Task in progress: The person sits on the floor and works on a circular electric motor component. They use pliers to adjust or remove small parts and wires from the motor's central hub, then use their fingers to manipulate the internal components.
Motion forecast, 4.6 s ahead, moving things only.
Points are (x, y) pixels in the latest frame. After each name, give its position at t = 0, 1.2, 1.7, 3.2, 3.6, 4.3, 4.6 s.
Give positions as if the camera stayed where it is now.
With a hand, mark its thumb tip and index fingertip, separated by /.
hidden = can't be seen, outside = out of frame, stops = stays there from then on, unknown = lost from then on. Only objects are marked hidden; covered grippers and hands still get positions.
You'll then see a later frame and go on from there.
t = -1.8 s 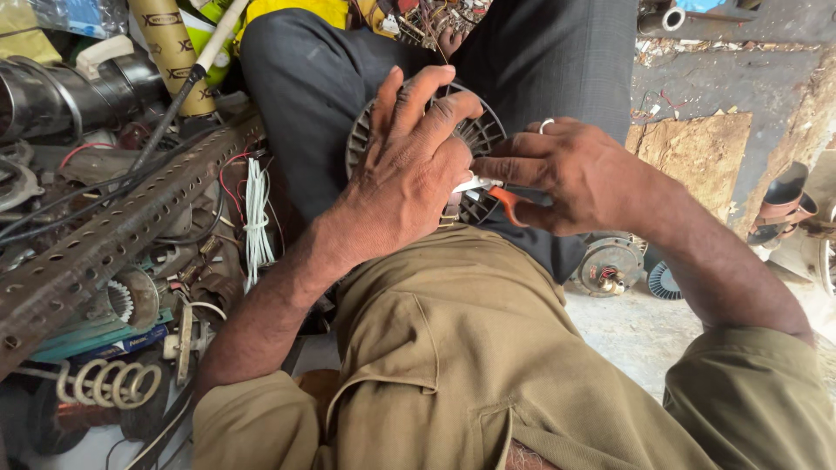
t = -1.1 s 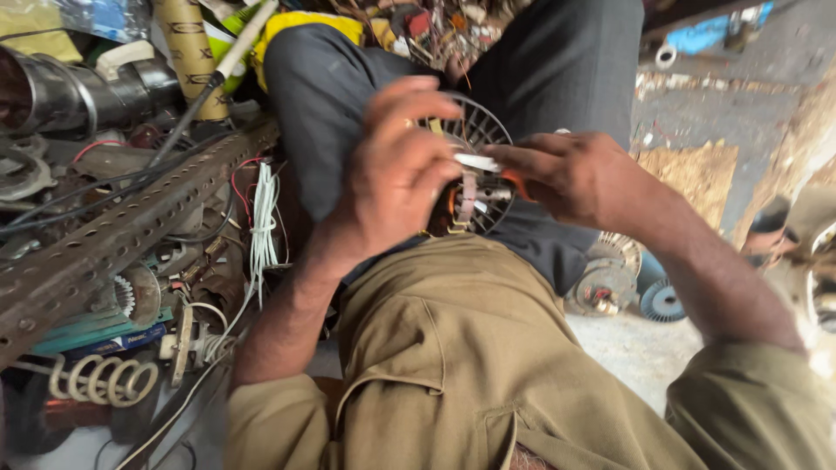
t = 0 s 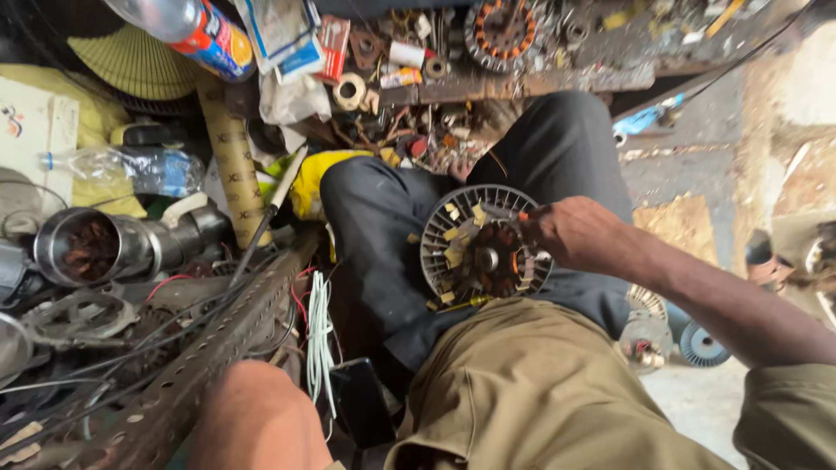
flat brown plate with centre hole: (367, 50) (367, 50) hidden (326, 38) (365, 214) (473, 282) (488, 276)
left hand: (468, 424)/(477, 397) (367, 223)/(340, 187) (418, 67)/(433, 42) (323, 24)/(320, 11) (379, 215)/(360, 192) (480, 286)/(470, 261) (485, 279)/(485, 253)
right hand: (537, 238)/(529, 232) (527, 215)/(534, 196) (520, 209)/(525, 196) (550, 242)/(546, 207) (519, 319)/(511, 224) (523, 302)/(479, 226) (521, 287)/(473, 228)

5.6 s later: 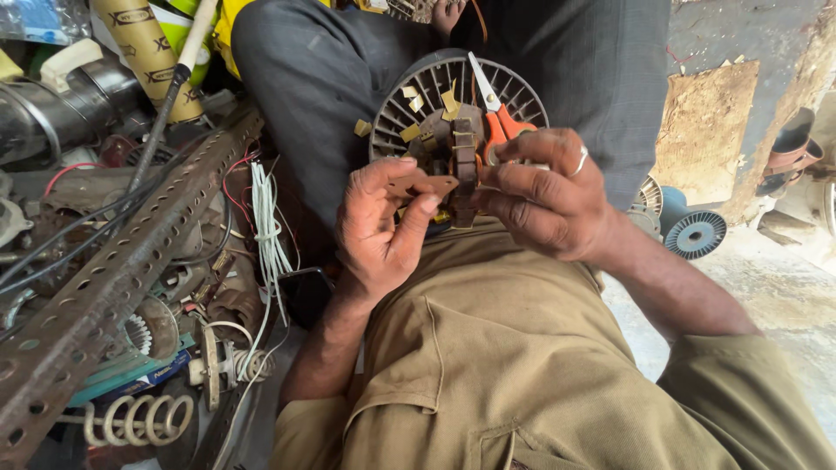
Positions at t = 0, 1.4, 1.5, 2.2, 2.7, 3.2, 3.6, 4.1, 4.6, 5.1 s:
motor stator with copper windings and shaft: (464, 172) (472, 166) (474, 166) (470, 165) (471, 166) (469, 165) (470, 165) (467, 167) (480, 165) (495, 165)
flat brown plate with centre hole: (422, 187) (424, 159) (421, 161) (407, 165) (405, 166) (404, 165) (405, 166) (409, 163) (374, 197) hidden
left hand: (433, 198)/(413, 160) (436, 173)/(417, 130) (434, 173)/(414, 132) (417, 177)/(395, 132) (416, 179)/(391, 133) (416, 179)/(391, 133) (417, 181)/(393, 135) (421, 175)/(400, 133) (384, 196)/(368, 164) (459, 221)/(445, 188)
right hand: (480, 198)/(483, 190) (504, 194)/(511, 187) (508, 184)/(521, 175) (467, 226)/(471, 189) (477, 216)/(474, 193) (478, 202)/(482, 189) (470, 217)/(473, 188) (467, 205)/(478, 193) (485, 192)/(498, 182) (494, 200)/(499, 181)

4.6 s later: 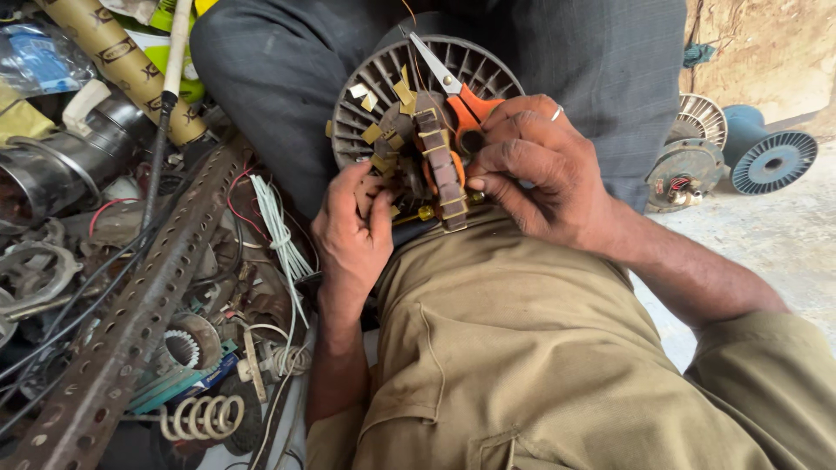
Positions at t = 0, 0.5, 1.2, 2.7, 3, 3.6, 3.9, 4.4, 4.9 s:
motor stator with copper windings and shaft: (441, 167) (452, 163) (438, 161) (429, 167) (431, 165) (453, 161) (473, 155) (467, 163) (435, 173)
flat brown plate with centre hole: (370, 193) hidden hidden (374, 175) (373, 172) (373, 184) (364, 188) (351, 194) (388, 189)
left hand: (380, 190)/(356, 162) (448, 215)/(423, 186) (424, 184)/(435, 176) (431, 197)/(428, 188) (421, 193)/(416, 181) (390, 195)/(358, 153) (401, 188)/(376, 155) (353, 208)/(330, 177) (400, 205)/(373, 161)
right hand: (472, 180)/(482, 169) (484, 186)/(483, 168) (475, 178)/(468, 178) (498, 187)/(490, 185) (503, 188)/(493, 184) (486, 180)/(487, 171) (504, 158)/(510, 151) (490, 229)/(465, 96) (457, 187)/(404, 111)

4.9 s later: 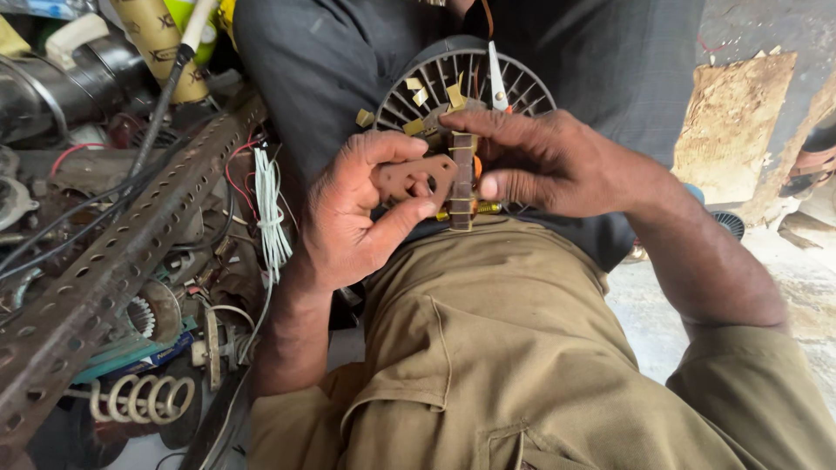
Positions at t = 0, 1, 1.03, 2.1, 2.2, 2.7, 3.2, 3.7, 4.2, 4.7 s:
motor stator with copper windings and shaft: (462, 176) (464, 182) (465, 183) (467, 181) (470, 181) (480, 180) (475, 180) (477, 177) (471, 177) (467, 174)
flat brown plate with centre hole: (417, 181) hidden hidden hidden (405, 203) hidden hidden hidden (402, 164) (467, 216)
left hand: (422, 200)/(411, 152) (445, 205)/(459, 182) (445, 206)/(460, 183) (406, 176)/(414, 159) (434, 195)/(436, 179) (461, 201)/(453, 192) (457, 197)/(447, 194) (456, 193)/(448, 193) (411, 175)/(409, 142) (465, 231)/(461, 218)
right hand: (481, 193)/(445, 112) (482, 203)/(446, 127) (481, 205)/(446, 129) (487, 208)/(450, 123) (490, 206)/(455, 123) (498, 209)/(470, 117) (492, 201)/(467, 115) (492, 193)/(472, 115) (492, 184)/(461, 114) (489, 192)/(455, 123)

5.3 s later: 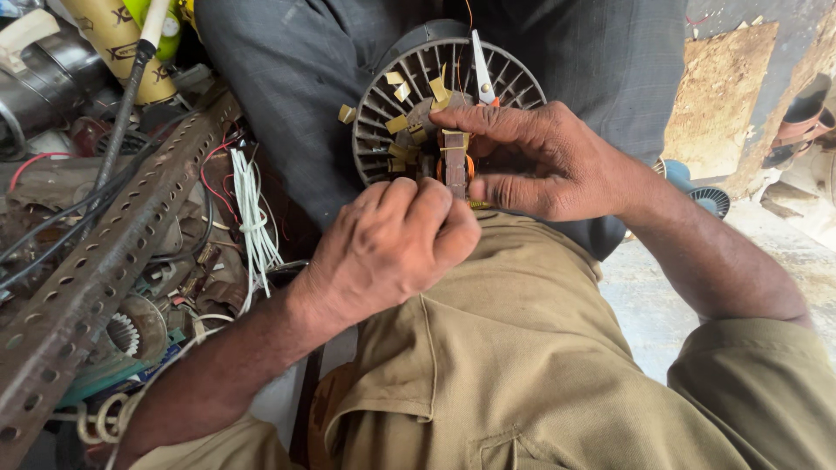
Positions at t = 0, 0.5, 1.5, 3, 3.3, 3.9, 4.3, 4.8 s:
flat brown plate with centre hole: hidden hidden (404, 167) hidden hidden (448, 191) (410, 193) (411, 189)
left hand: (450, 206)/(447, 208) (347, 203)/(336, 194) (438, 182)/(411, 148) (463, 203)/(454, 200) (461, 197)/(458, 189) (438, 183)/(437, 170) (405, 187)/(424, 169) (454, 190)/(448, 185)

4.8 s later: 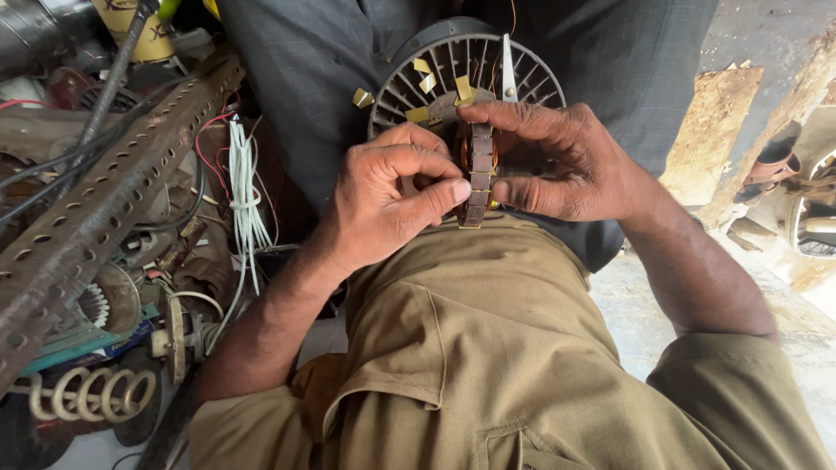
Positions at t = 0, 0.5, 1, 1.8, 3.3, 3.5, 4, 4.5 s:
motor stator with copper windings and shaft: (479, 172) (478, 172) (477, 171) (469, 168) (471, 157) stops
flat brown plate with centre hole: (418, 183) (418, 183) (438, 187) (474, 194) (473, 188) (478, 197) (475, 202) hidden
left hand: (461, 189)/(456, 183) (460, 187)/(460, 184) (457, 187)/(454, 182) (446, 209)/(458, 181) (453, 188)/(473, 156) (461, 196)/(488, 168) (449, 208)/(469, 183) (450, 205)/(457, 187)
right hand: (496, 196)/(467, 113) (499, 193)/(469, 112) (495, 191)/(467, 110) (492, 176)/(456, 111) (485, 192)/(463, 100) (490, 194)/(466, 100) (490, 199)/(463, 97) (485, 193)/(460, 95)

